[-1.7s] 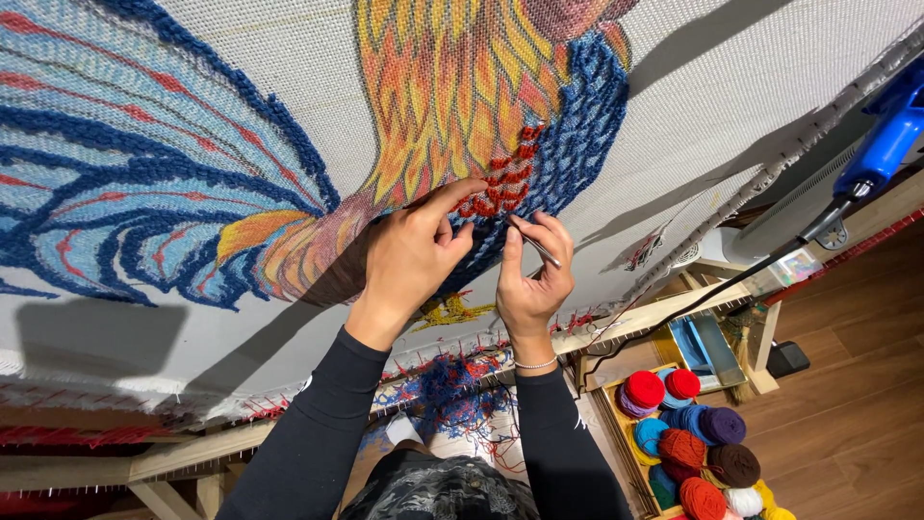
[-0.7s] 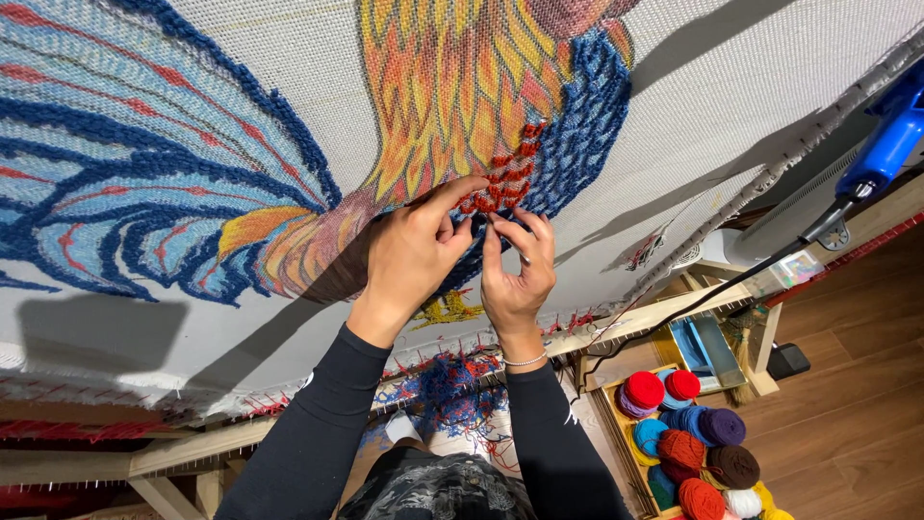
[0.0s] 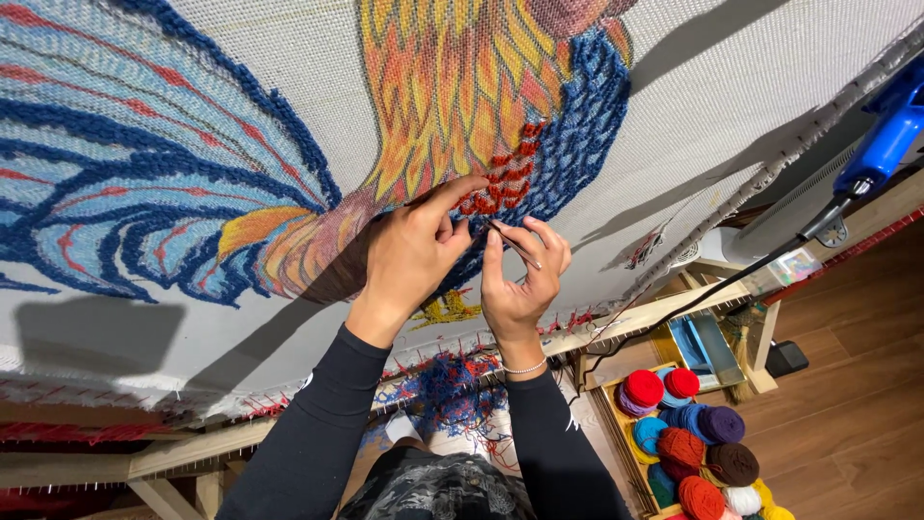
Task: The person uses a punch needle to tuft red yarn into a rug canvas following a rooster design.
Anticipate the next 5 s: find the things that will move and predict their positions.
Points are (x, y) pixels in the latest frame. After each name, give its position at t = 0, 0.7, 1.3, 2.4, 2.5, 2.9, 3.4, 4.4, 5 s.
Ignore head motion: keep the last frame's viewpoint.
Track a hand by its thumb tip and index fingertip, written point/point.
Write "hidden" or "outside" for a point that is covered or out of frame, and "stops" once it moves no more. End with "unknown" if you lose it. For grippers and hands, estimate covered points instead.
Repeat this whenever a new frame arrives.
thin metal tweezers: (514, 246) (508, 251) (506, 257) (526, 231) (524, 232) (541, 239) (522, 225) stops
left hand: (469, 226)/(480, 177) (465, 227)/(479, 175) (468, 228)/(481, 178) (478, 251)/(480, 177) stops
right hand: (490, 236)/(496, 227) (487, 244)/(493, 236) (485, 244)/(490, 236) (504, 226)/(510, 215) (502, 223)/(508, 214) (515, 230)/(522, 221) (499, 220)/(507, 211) stops

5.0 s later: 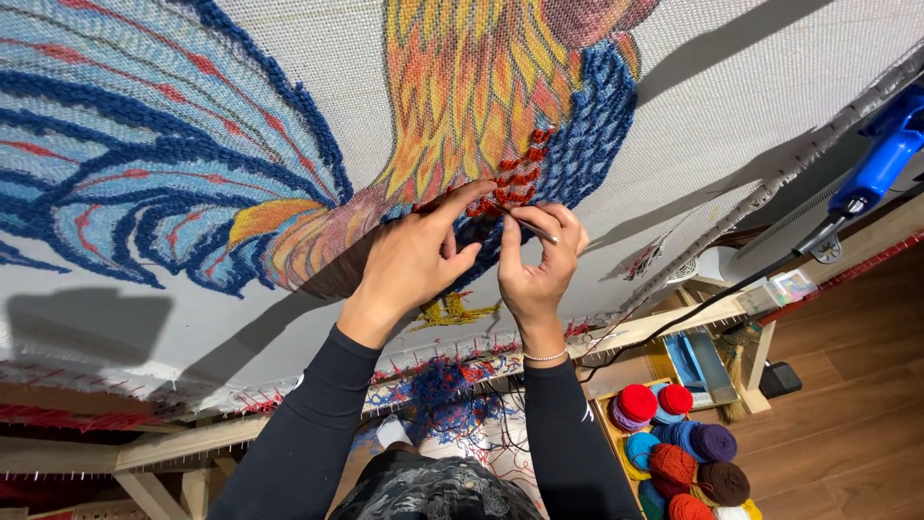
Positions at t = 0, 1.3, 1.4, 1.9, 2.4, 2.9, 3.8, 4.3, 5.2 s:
thin metal tweezers: (527, 225) (536, 235) (529, 232) (528, 231) (545, 244) (535, 238) (529, 231) (542, 243) (540, 248)
left hand: (477, 252)/(487, 179) (476, 252)/(489, 179) (477, 251)/(488, 179) (478, 251)/(489, 179) (478, 252)/(490, 180) (478, 252)/(490, 180) (478, 251)/(490, 181) (481, 251)/(490, 183) (495, 247)/(472, 204)
right hand: (507, 220)/(514, 213) (516, 230)/(519, 222) (511, 228)/(514, 219) (507, 226)/(513, 218) (525, 239)/(528, 228) (511, 229)/(516, 223) (511, 227)/(518, 221) (518, 234)/(521, 226) (519, 247)/(523, 240)

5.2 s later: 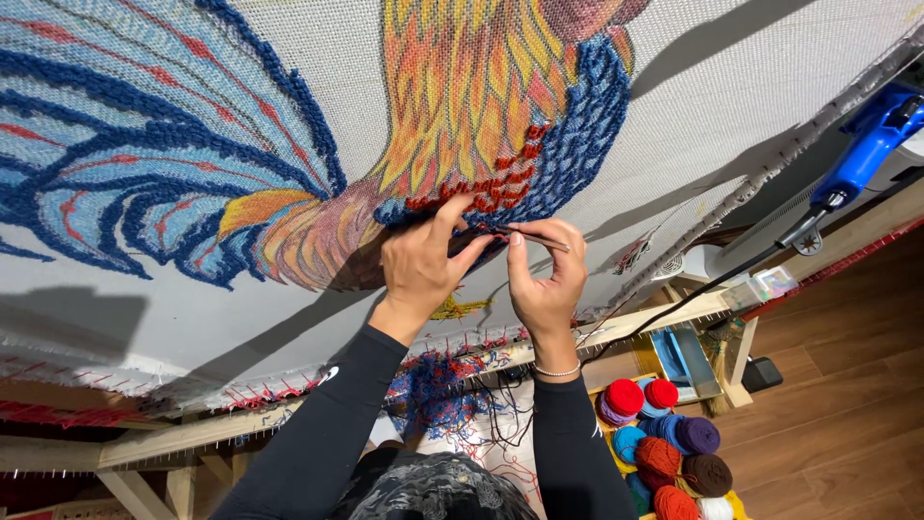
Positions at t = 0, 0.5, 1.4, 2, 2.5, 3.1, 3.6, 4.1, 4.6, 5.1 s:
thin metal tweezers: (533, 238) (525, 230) (522, 219) (525, 216) (526, 219) (547, 226) (517, 219) (517, 229) (516, 216) (526, 223)
left hand: (488, 238)/(466, 195) (478, 243)/(479, 229) (481, 230)/(478, 170) stops
right hand: (512, 238)/(516, 231) (506, 227)/(509, 216) (502, 214)/(508, 205) (505, 210)/(512, 204) (508, 215)/(513, 208) (526, 219)/(527, 214) (495, 214)/(503, 207) (493, 224)/(496, 216) (496, 211)/(501, 202) (500, 217)/(505, 206)

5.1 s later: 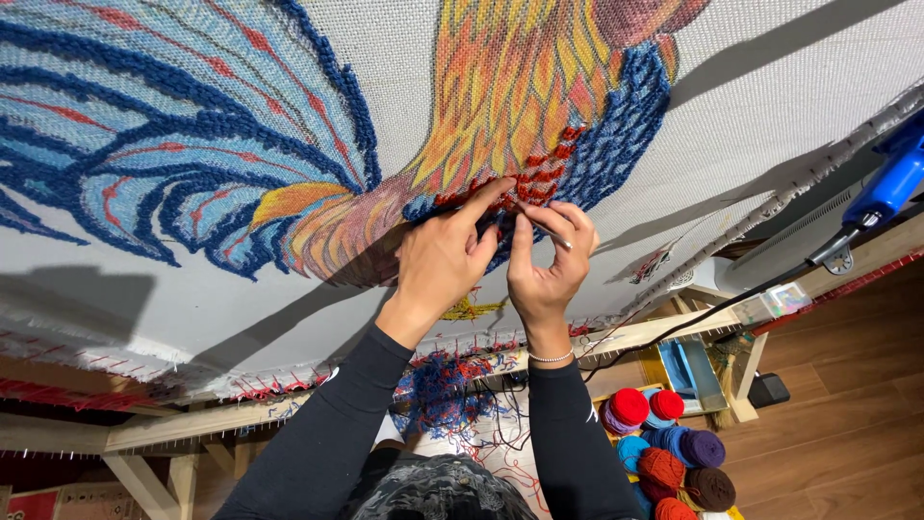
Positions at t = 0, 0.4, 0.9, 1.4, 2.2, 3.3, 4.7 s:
thin metal tweezers: (544, 228) (539, 229) (538, 216) (567, 242) (591, 237) (555, 238) (550, 230)
left hand: (495, 231)/(503, 175) (492, 232)/(505, 175) (491, 230)/(505, 176) (498, 245)/(507, 181) (496, 226)/(502, 242) (516, 263)/(505, 262) (504, 240)/(510, 180)
right hand: (519, 221)/(525, 210) (516, 220)/(525, 213) (521, 212)/(529, 202) (544, 238)/(544, 230) (568, 231)/(577, 222) (534, 231)/(544, 221) (529, 223)/(534, 214)

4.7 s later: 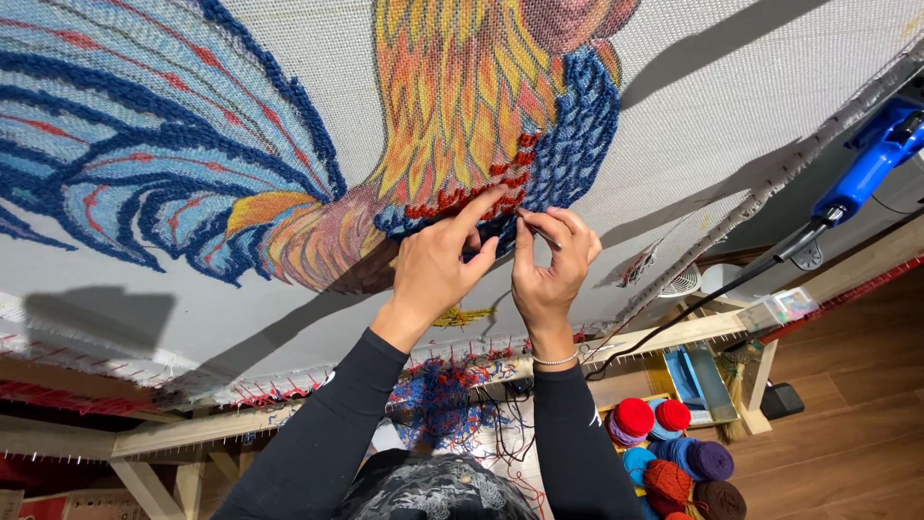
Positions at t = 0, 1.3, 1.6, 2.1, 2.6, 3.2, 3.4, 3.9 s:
thin metal tweezers: (540, 231) (549, 238) (552, 239) (560, 236) (553, 229) (557, 232) (552, 228) (549, 227)
left hand: (495, 242)/(499, 182) (494, 244)/(498, 183) (496, 245)/(496, 180) (494, 239)/(493, 163) stops

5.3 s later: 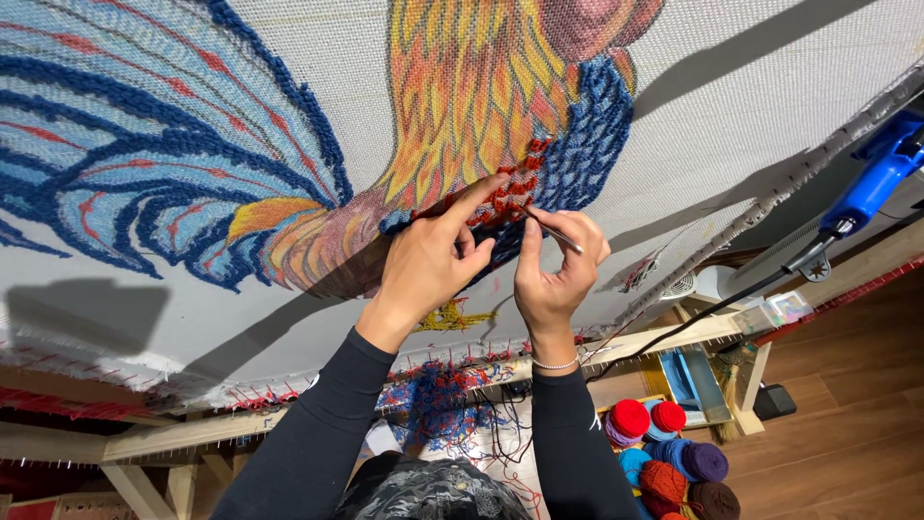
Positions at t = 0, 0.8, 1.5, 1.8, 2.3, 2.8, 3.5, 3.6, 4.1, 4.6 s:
thin metal tweezers: (554, 233) (570, 243) (568, 224) (563, 223) (588, 239) (556, 222) (557, 218) (556, 220) (557, 219) (577, 231)
left hand: (491, 247)/(498, 170) (493, 249)/(499, 174) (501, 225)/(530, 144) stops
right hand: (529, 224)/(534, 214) (544, 234)/(547, 225) (543, 214)/(556, 202) (536, 211)/(547, 198) (563, 224)/(578, 221) (533, 209)/(542, 199) (536, 208)/(542, 197) (534, 211)/(541, 202) (532, 209)/(540, 198) (555, 221)/(558, 208)

